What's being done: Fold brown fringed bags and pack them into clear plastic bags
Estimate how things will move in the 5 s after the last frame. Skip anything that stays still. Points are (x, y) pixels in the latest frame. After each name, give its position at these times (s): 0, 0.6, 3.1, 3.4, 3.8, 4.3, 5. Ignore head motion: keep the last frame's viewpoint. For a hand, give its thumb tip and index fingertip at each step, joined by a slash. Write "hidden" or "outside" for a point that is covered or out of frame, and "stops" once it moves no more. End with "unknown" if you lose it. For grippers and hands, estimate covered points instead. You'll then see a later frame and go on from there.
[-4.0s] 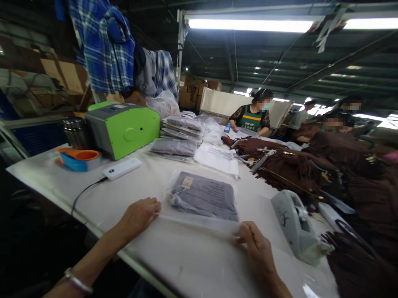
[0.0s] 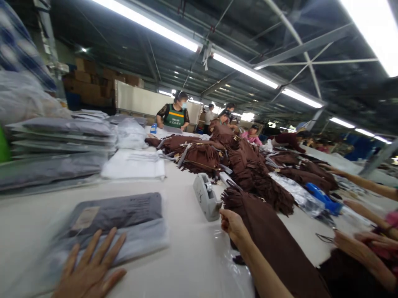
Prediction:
folded bag in clear plastic packaging: (112, 229) (112, 232) (112, 228) (106, 234) (108, 246) (111, 240) (105, 237)
left hand: (116, 267)/(122, 241) (124, 271)/(125, 238) (117, 262)/(117, 241) (121, 263)/(118, 240) (124, 271)/(115, 240) (122, 275)/(116, 239) (117, 277)/(119, 239)
right hand: (220, 208)/(224, 215) (161, 227)/(162, 229) (217, 214)/(224, 220) (197, 220)/(200, 221) (60, 258)/(70, 255) (55, 254)/(47, 232) (55, 226)/(68, 205)

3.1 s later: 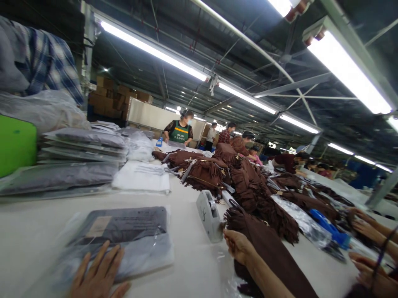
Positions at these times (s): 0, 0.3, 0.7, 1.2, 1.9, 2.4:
folded bag in clear plastic packaging: (121, 240) (116, 245) (121, 257) (122, 252) (117, 248) (116, 246)
left hand: (123, 278)/(124, 254) (126, 280)/(126, 253) (131, 287)/(125, 253) (129, 292)/(125, 252) (122, 296)/(127, 253) (67, 256)/(64, 242)
right hand: (222, 235)/(230, 242) (204, 238)/(207, 240) (82, 262)/(89, 261) (71, 260)/(65, 237) (79, 230)/(88, 212) (135, 225)/(132, 217)

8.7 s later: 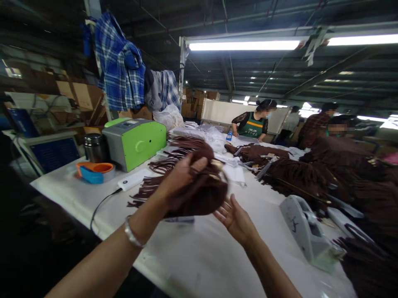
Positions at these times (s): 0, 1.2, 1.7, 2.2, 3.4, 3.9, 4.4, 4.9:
brown fringed bag: (194, 180) (251, 215) (252, 221) (239, 215) (232, 228) (231, 232) (236, 220) (247, 206)
left hand: (206, 160)/(207, 156) (245, 183)/(239, 180) (245, 181)/(241, 183) (217, 178)/(215, 186) (212, 220)/(217, 210) (177, 214)/(180, 224) (209, 246)/(217, 245) (218, 190)/(220, 185)
right hand: (230, 195)/(222, 195) (284, 221)/(278, 219) (281, 223)/(276, 214) (247, 217)/(234, 194) (212, 234)/(210, 216) (208, 241)/(205, 215) (217, 207)/(208, 203) unknown

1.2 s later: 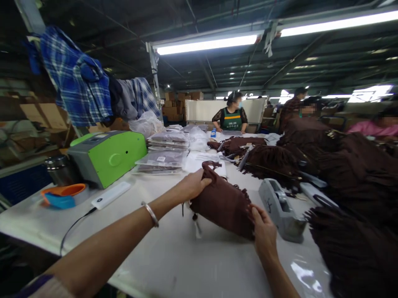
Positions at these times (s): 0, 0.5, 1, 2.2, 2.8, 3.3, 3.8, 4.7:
brown fringed bag: (223, 205) (220, 210) (208, 208) (207, 222) (206, 226) (211, 213) (214, 198) (218, 232)
left hand: (210, 176)/(208, 174) (209, 174)/(209, 176) (183, 177)/(185, 185) (187, 219)/(193, 207) (151, 221)/(155, 230) (178, 246)/(187, 243) (188, 188)/(192, 183) (121, 232)/(126, 227)
right hand: (253, 204)/(251, 202) (247, 206)/(246, 199) (217, 208)/(203, 189) (190, 232)/(189, 215) (187, 240)/(183, 216) (193, 204)/(186, 202) unknown

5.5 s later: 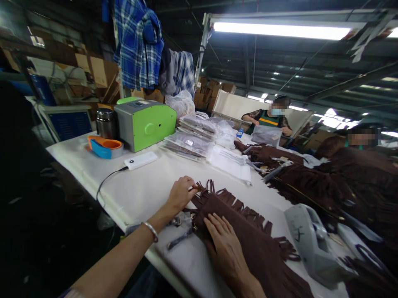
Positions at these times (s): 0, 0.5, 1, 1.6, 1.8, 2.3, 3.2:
left hand: (194, 189)/(194, 189) (151, 215)/(152, 208) (175, 210)/(178, 209) (165, 206)/(164, 205) (165, 208)/(164, 207) (161, 212)/(163, 210) (160, 215)/(162, 213)
right hand: (212, 238)/(204, 220) (212, 236)/(202, 219) (192, 209)/(187, 207) (202, 202)/(197, 200) (196, 212)/(190, 212) (202, 207)/(199, 207) (200, 206)/(197, 205)

